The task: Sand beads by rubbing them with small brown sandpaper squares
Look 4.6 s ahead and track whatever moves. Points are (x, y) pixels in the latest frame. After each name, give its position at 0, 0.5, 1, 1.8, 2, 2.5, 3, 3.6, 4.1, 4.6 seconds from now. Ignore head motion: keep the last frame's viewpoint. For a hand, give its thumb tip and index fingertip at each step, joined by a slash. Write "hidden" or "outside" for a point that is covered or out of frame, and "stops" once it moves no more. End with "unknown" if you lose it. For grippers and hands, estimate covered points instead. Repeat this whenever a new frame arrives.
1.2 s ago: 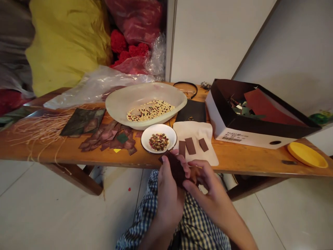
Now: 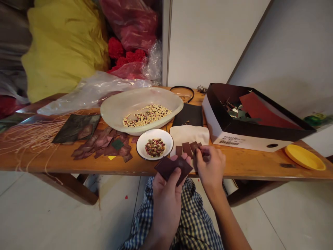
dark brown sandpaper square: (168, 169) (169, 172) (173, 175) (180, 176) (184, 181) (179, 175) (175, 171) (180, 171) (181, 175) (181, 168)
brown sandpaper piece: (183, 167) (187, 172) (192, 175) (190, 174) (189, 174) (196, 165) (198, 153) stops
brown sandpaper piece: hidden hidden hidden hidden hidden hidden (189, 160) hidden hidden (206, 149)
left hand: (181, 166)/(176, 157) (184, 168)/(179, 160) (189, 171)/(183, 163) (187, 173)/(193, 164) (198, 178)/(201, 178) (186, 169)/(191, 167) (188, 166)/(186, 164) (188, 167)/(192, 166) (191, 170)/(187, 173) (182, 166)/(183, 173)
right hand: (198, 151)/(199, 149) (213, 152)/(210, 148) (212, 158)/(209, 141) (197, 157)/(193, 150) (196, 167)/(192, 166) (203, 155)/(202, 149) (204, 144)/(205, 133) (199, 156)/(192, 148) (191, 166)/(191, 170) (215, 144)/(214, 143)

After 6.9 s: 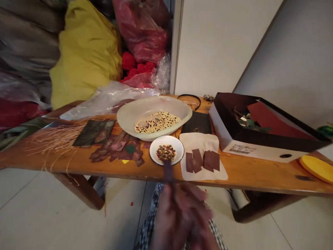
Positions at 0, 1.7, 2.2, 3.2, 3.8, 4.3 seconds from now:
dark brown sandpaper square: (169, 174) (117, 156) (113, 163) hidden (206, 221) (204, 217)
left hand: (154, 183)/(158, 202) (119, 165)/(128, 175) (115, 171)/(125, 182) unknown

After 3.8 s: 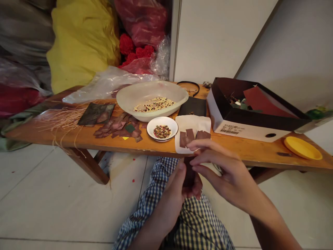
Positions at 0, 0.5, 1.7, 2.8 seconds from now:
left hand: (184, 161)/(200, 172) (186, 161)/(194, 159) (186, 160)/(194, 153) (185, 161)/(194, 155)

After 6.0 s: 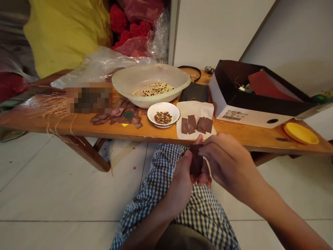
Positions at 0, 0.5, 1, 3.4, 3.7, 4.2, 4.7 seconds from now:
dark brown sandpaper square: (196, 160) (197, 161) hidden (186, 161) stops
small dark red bead: hidden hidden hidden hidden (216, 182) (216, 180) (209, 175)
left hand: (191, 150)/(204, 164) (193, 151)/(205, 148) unknown

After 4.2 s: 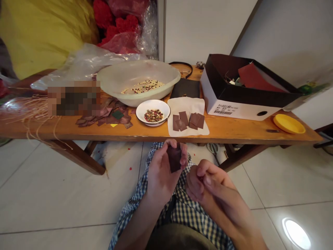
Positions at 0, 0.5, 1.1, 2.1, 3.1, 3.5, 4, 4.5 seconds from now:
dark brown sandpaper square: (174, 158) (175, 159) (175, 161) (179, 164) stops
small dark red bead: (203, 176) (197, 171) (198, 171) (182, 159) hidden hidden hidden hidden
left hand: (169, 144)/(175, 148) (171, 144)/(186, 142) (169, 140)/(186, 147) (176, 145)/(185, 153) (180, 147)/(193, 143) (178, 147)/(192, 143) (176, 148)/(193, 145) (173, 148)/(194, 146)
right hand: (202, 178)/(200, 179) (197, 171)/(196, 172) (199, 173)/(198, 174) (188, 163)/(182, 170) (189, 165)/(181, 172) (187, 166)/(180, 171) (188, 170)/(180, 177) (186, 173)/(180, 180)

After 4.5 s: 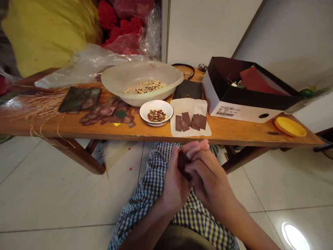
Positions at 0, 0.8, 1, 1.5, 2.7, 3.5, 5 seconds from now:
small dark red bead: hidden hidden (188, 163) (189, 166) (191, 166) (192, 167) (189, 174)
left hand: (176, 148)/(198, 146) (170, 148)/(191, 143) (170, 148)/(192, 143) (173, 149)/(194, 146) (172, 149)/(196, 147) (172, 150)/(195, 148) (170, 151)/(193, 155)
right hand: (190, 172)/(184, 180) (190, 170)/(186, 178) (191, 170)/(187, 176) (193, 173)/(189, 178) (196, 173)/(190, 178) (197, 175)/(193, 180) (195, 173)/(191, 178)

